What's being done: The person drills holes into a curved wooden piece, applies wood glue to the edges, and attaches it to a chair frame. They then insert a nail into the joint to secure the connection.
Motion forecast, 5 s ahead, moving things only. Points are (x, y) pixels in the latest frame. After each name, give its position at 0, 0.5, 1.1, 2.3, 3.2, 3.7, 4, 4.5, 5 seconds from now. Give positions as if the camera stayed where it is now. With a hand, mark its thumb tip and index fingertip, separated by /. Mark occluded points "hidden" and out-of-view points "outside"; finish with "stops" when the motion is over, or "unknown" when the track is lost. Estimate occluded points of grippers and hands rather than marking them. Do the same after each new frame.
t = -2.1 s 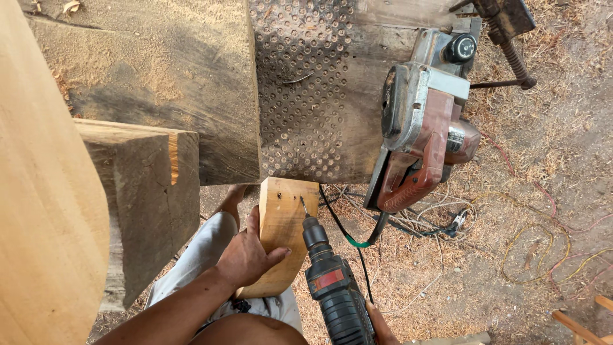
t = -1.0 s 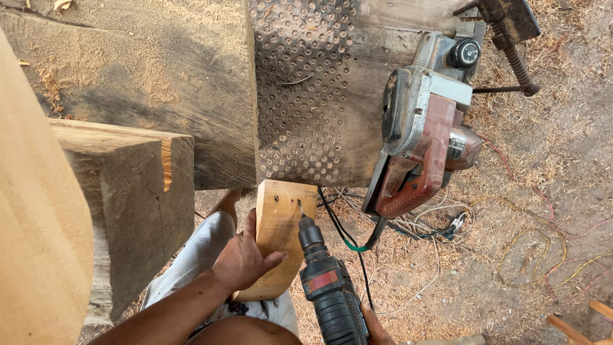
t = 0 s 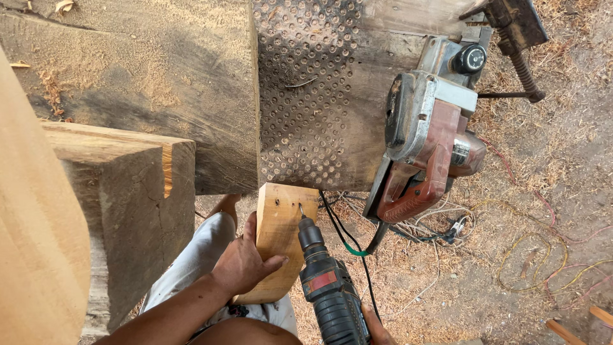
curved wooden piece: (280, 243) (281, 244) (278, 247) (200, 319) outside outside outside outside outside
black electric drill: hidden hidden (323, 285) (392, 222) (360, 246) (360, 246) (360, 246) hidden hidden
left hand: (282, 260)/(247, 210) (282, 260)/(247, 211) (287, 261)/(248, 213) (206, 341)/(199, 291) outside outside outside outside outside

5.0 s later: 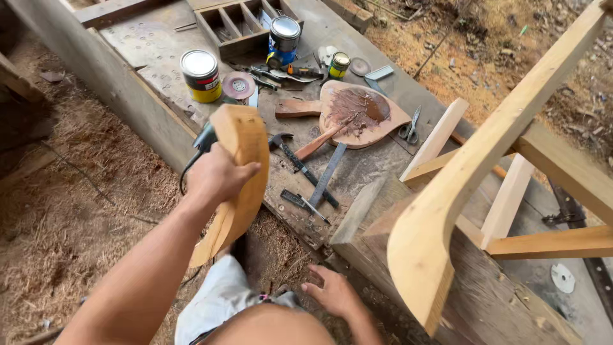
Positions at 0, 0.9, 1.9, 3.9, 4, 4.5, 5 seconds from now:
curved wooden piece: (239, 182) (268, 157) (271, 155) hidden (245, 126) stops
wooden glue spreader stick: (325, 138) (344, 115) (391, 113) (342, 327) (341, 335) outside outside
left hand: (255, 171)/(224, 168) (289, 130)/(273, 117) (289, 133)/(274, 116) unknown
right hand: (304, 288)/(312, 266) (325, 150)/(347, 150) (388, 159)/(398, 147) outside outside outside outside

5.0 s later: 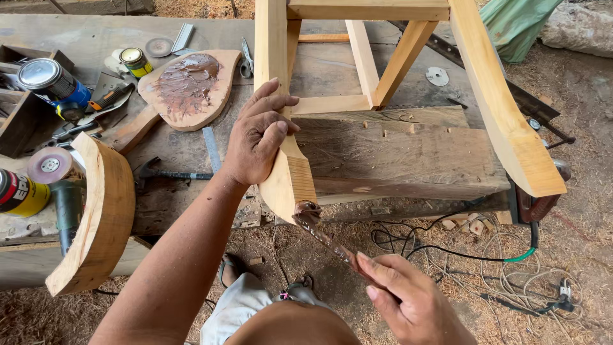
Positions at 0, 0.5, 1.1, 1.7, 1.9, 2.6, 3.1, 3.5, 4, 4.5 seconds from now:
wooden glue spreader stick: (347, 256) (349, 245) (345, 217) (339, 201) (354, 195) (360, 195) (346, 262) (343, 239) (314, 229) (308, 202)
left hand: (280, 125)/(294, 132) (279, 125)/(293, 132) (278, 127)/(293, 126) (273, 128)/(293, 117) (273, 127)/(292, 116) (269, 124)/(288, 92) (266, 122)/(284, 102) (257, 111)/(269, 96) (258, 106)/(268, 92) (256, 105)/(265, 88)
right hand: (371, 294)/(362, 260) (362, 276)/(361, 247) (363, 245)/(359, 216) (356, 231)/(348, 206) (367, 227)/(363, 201) (378, 240)/(375, 208) (370, 317)/(367, 278) (345, 312)/(355, 266) (308, 288)/(325, 243) (288, 255)/(312, 218)

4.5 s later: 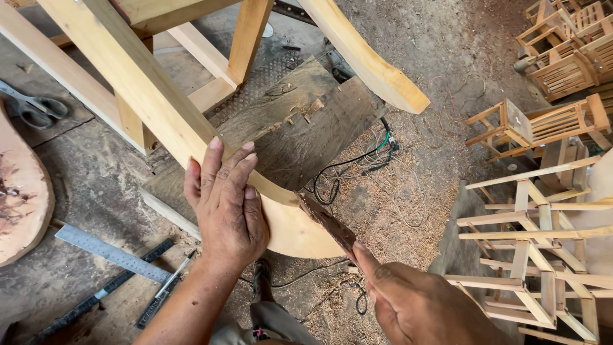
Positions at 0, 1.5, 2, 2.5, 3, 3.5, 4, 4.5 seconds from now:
wooden glue spreader stick: (347, 241) (340, 307) (354, 269) (376, 269) (400, 241) (380, 250) (375, 222) (358, 219)
left hand: (245, 182)/(250, 158) (230, 177)/(235, 154) (227, 182)/(234, 158) (234, 181)/(238, 157) (234, 185)/(241, 161) (235, 184)/(242, 162) (237, 186)/(245, 161) (240, 188)/(250, 163)
right hand: (377, 302)/(363, 254) outside/(378, 303) (362, 314)/(371, 278) (395, 322)/(397, 281) (419, 294)/(413, 255) (410, 291)/(399, 253) (401, 261)/(403, 233) (407, 234)/(383, 215)

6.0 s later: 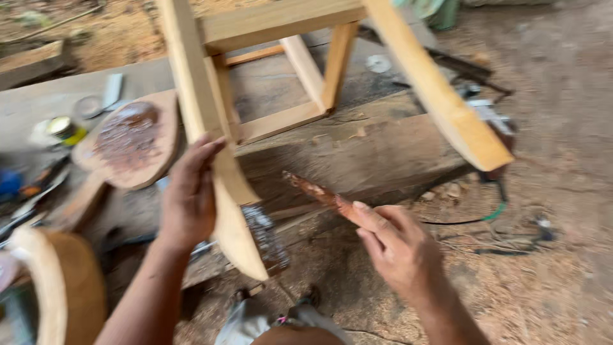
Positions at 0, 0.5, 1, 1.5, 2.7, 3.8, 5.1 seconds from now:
wooden glue spreader stick: (340, 204) (434, 191) (246, 160) (217, 147) (207, 139) (133, 145) (466, 135)
left hand: (206, 167)/(211, 145) (203, 167)/(205, 140) (204, 198)/(195, 169) (190, 200)/(174, 183) (194, 195)/(175, 175) (187, 200)/(175, 178) (258, 138)/(256, 142)
right hand: (358, 231)/(358, 200) (435, 240)/(448, 205) (266, 205)/(263, 180) (217, 149)/(217, 140) (215, 146)/(214, 138) (140, 156)/(142, 146) (470, 174)/(473, 146)

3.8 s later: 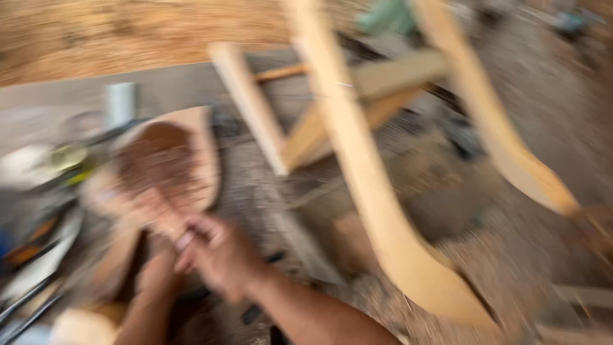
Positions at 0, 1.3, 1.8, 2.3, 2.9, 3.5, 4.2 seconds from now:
wooden glue spreader stick: (170, 218) (526, 213) (510, 219) (513, 220) (490, 203) (519, 220) (507, 230)
left hand: (194, 257)/(176, 228) (371, 230)/(364, 232) (374, 228)/(365, 233) (377, 229)/(369, 231) stops
right hand: (185, 236)/(178, 216) (530, 249)/(535, 224) (515, 250)/(513, 231) (510, 249)/(516, 231) (485, 229)/(495, 210) (504, 242)/(526, 226) (493, 258)/(504, 240)

